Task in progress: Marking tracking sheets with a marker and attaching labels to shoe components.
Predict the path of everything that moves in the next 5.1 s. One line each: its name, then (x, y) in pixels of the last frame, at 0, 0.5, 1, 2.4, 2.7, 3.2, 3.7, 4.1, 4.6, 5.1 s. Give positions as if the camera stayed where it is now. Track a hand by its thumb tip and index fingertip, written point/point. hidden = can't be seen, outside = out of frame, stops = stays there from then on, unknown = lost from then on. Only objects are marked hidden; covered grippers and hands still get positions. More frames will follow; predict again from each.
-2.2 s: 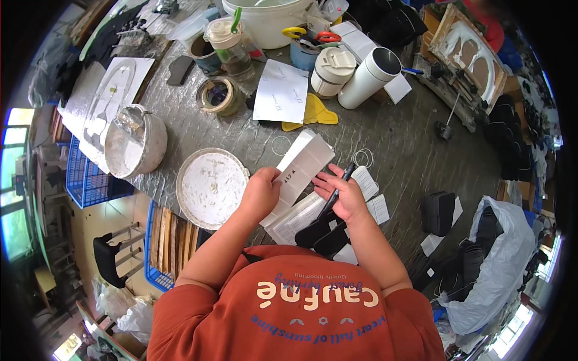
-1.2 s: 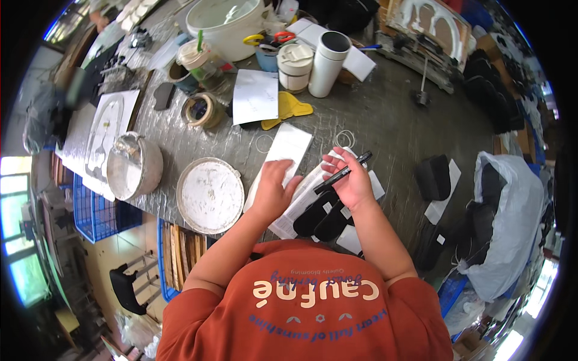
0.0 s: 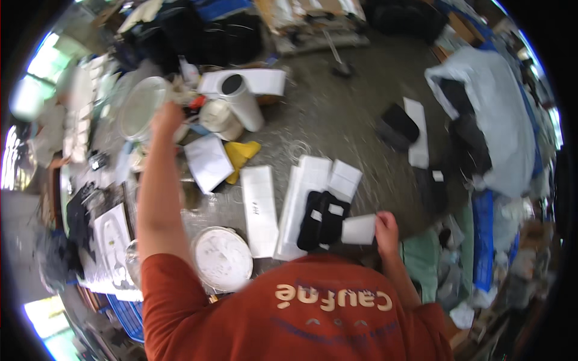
short, nearly empty label sheet: (359, 229) (354, 231) (366, 207) (390, 187) (390, 187) (392, 184) (362, 222) (346, 223) (327, 224) (368, 240)
bunch of labeled black shoe pieces: (322, 219) (322, 219) (322, 219) (351, 215) (354, 217) (366, 222) (379, 231) (379, 231) (379, 231) (371, 222)
left hand: (182, 108)/(177, 109) (290, 214)/(295, 205) (360, 263)/(358, 249) (340, 226)/(318, 203) (340, 228)/(327, 205) (349, 227)/(342, 205) (347, 212)/(350, 206) (330, 218)/(332, 215) (312, 212)/(314, 211) (347, 242)/(346, 239)
right hand: (375, 219)/(375, 217) (367, 217)/(368, 216) (373, 204)/(378, 198) (357, 206)/(352, 189) (366, 208)/(372, 185) (397, 185)/(399, 172) (379, 226)/(377, 224) (400, 202)/(405, 195) (429, 190)/(440, 178) (359, 232)/(363, 208)

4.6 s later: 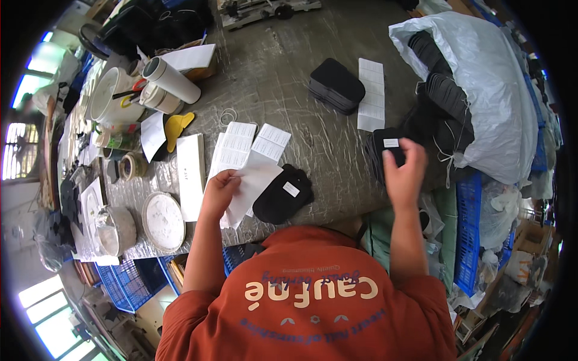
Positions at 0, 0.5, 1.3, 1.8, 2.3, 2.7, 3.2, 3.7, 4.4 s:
short, nearly empty label sheet: (248, 192) (293, 212) (298, 210) (284, 167) (286, 177) (278, 173) (264, 182) (268, 173) (278, 211)
bunch of labeled black shoe pieces: (284, 195) (289, 191) (313, 177) (317, 171) (336, 167) (352, 163) (372, 160) (390, 157) (390, 157)
stack of plain black shoe pieces: (337, 86) (337, 86) (337, 86) (337, 86) (337, 86) (337, 86) (329, 105) (298, 173) (298, 173)
left hand: (239, 180)/(243, 179) (276, 214)/(275, 210) (282, 201)/(286, 195) (274, 157)/(287, 146) (275, 167)/(285, 156) (267, 167)/(272, 165) (259, 175)/(264, 175) (249, 186)/(255, 173) (262, 211)/(271, 195)
right hand: (383, 159)/(397, 144) (294, 204)/(298, 177) (308, 189)/(310, 174) (323, 185)/(328, 171) (337, 177)/(348, 162) (367, 128)/(384, 112) (328, 106)/(337, 99) (312, 178)/(323, 159) (291, 204)/(288, 186)

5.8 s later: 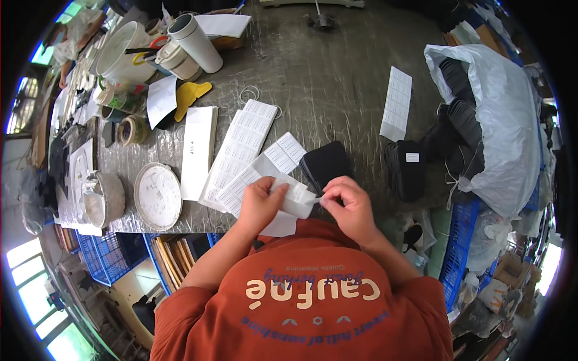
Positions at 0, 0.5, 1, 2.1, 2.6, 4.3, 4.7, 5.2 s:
short, nearly empty label sheet: (285, 198) (265, 192) (264, 194) (312, 210) (314, 200) (265, 198) (313, 209) (320, 196)
black shoe piece: (327, 164) (327, 164) (327, 164) (330, 170) (410, 167) (410, 169) (410, 169) hidden
black shoe piece: hidden hidden hidden hidden (328, 172) (328, 172) (334, 171) (408, 168)
small white label: (312, 200) (328, 167) (326, 165) (327, 160) (411, 157) (412, 158) (412, 158) hidden
small white label: hidden hidden hidden hidden hidden (325, 161) (334, 157) (406, 152)
left hand: (287, 188)/(284, 192) (314, 203)/(308, 196) (313, 203)/(310, 195) (310, 204)/(304, 201) (310, 188)/(306, 191) (315, 198)/(313, 191) (310, 203)/(307, 198) (312, 183)/(311, 186)
right hand: (324, 197)/(327, 198) (334, 164)/(335, 166) (332, 162)/(333, 164) (336, 153)/(346, 155) (415, 156)/(422, 154) (331, 158)/(342, 148) (344, 151)/(352, 152) (340, 182)/(344, 178)

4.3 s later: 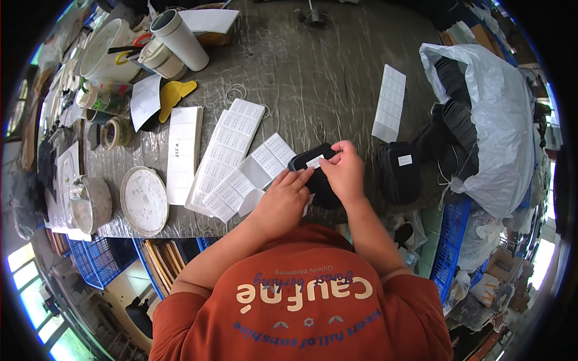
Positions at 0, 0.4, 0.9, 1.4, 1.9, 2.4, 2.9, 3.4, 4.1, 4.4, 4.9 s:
short, nearly empty label sheet: (253, 201) (302, 212) (310, 199) (304, 210) (252, 206) (304, 209) (305, 207) (300, 212) (307, 208) (302, 211) (296, 216)
black shoe piece: (318, 175) (324, 173) (401, 170) (401, 170) (401, 170) (401, 170) hidden hidden hidden hidden hidden
black shoe piece: hidden hidden (318, 173) (318, 173) (318, 173) (319, 176) (398, 166) stops
small white label: (315, 162) (324, 159) (399, 154) (399, 154) (399, 154) (399, 154) hidden hidden hidden hidden hidden
small white label: hidden hidden hidden (315, 166) (316, 164) (317, 163) (400, 151) stops
left hand: (304, 201)/(302, 194) (299, 206)/(296, 201) (302, 187)/(300, 189) (304, 200)/(300, 196) (307, 199)/(302, 193) (303, 201)/(303, 194) (302, 196)/(299, 194) (299, 200)/(289, 197) (303, 200)/(300, 193) unknown
right hand: (321, 159)/(333, 149) (334, 152)/(343, 154) (331, 185)/(334, 181) (321, 162)/(322, 162) (321, 161)/(325, 156) (324, 157)/(333, 150) (410, 146)/(419, 147) (326, 165)/(327, 166) (318, 160)/(322, 156) (323, 157)/(334, 146) (337, 152)/(344, 157)

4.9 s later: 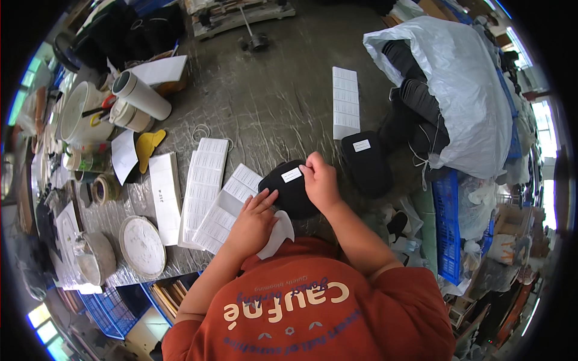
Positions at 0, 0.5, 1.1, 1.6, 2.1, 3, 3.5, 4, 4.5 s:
short, nearly empty label sheet: (279, 233) (271, 219) (346, 209) hidden hidden hidden hidden hidden hidden
partly used label sheet: (228, 208) (228, 208) (228, 208) (226, 203) (244, 210) (236, 233) (229, 235) stops
black shoe piece: (293, 188) (367, 150) (373, 153) stops
small white label: (292, 175) (363, 140) stops
left hand: (274, 222)/(269, 222) (262, 203)/(257, 207) (302, 220)/(300, 209) (219, 187)/(214, 187) (242, 189)/(242, 193) (279, 222)/(273, 221) (281, 222)/(275, 221) (281, 222)/(279, 215) (275, 227)/(273, 223)
right hand: (302, 165)/(309, 168) (366, 163)/(355, 145) (376, 196)/(375, 199) (406, 217)/(416, 213) (265, 209)/(263, 196) (295, 175)/(295, 175) (287, 179)/(289, 178) (289, 180)/(295, 161) (286, 176)/(293, 174)

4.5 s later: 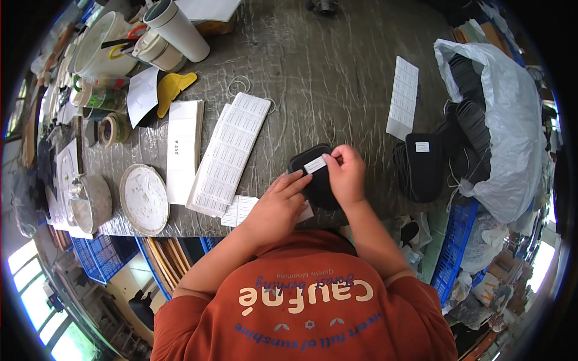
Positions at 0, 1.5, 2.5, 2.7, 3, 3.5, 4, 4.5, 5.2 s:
partly used label sheet: (250, 211) (265, 221) (223, 218) (223, 218) (224, 218) (224, 219) (260, 226) stops
black shoe piece: (318, 177) (287, 96) stops
black shoe piece: hidden (269, 176) (269, 176) (269, 176) (269, 176) (286, 179) (325, 128) (325, 115) (325, 115)
small white label: (315, 164) (311, 89) stops
small white label: hidden hidden (289, 172) (289, 173) (291, 171) (293, 171) (322, 115) (316, 104) (316, 104)
left hand: (301, 209)/(299, 204) (272, 185)/(273, 195) (285, 211)/(278, 206) (284, 211)/(279, 205) (282, 209)/(280, 203) (281, 207)/(279, 202) (278, 208)/(276, 207) (272, 196)/(273, 206) (268, 193)/(265, 204)
right hand: (324, 157)/(332, 157) (282, 205)/(280, 187) (297, 167)/(297, 167) (296, 168)/(298, 167) (297, 166)/(305, 155) (300, 168)/(311, 153) (337, 102)/(344, 100) (277, 202)/(278, 196) (281, 203)/(279, 195)

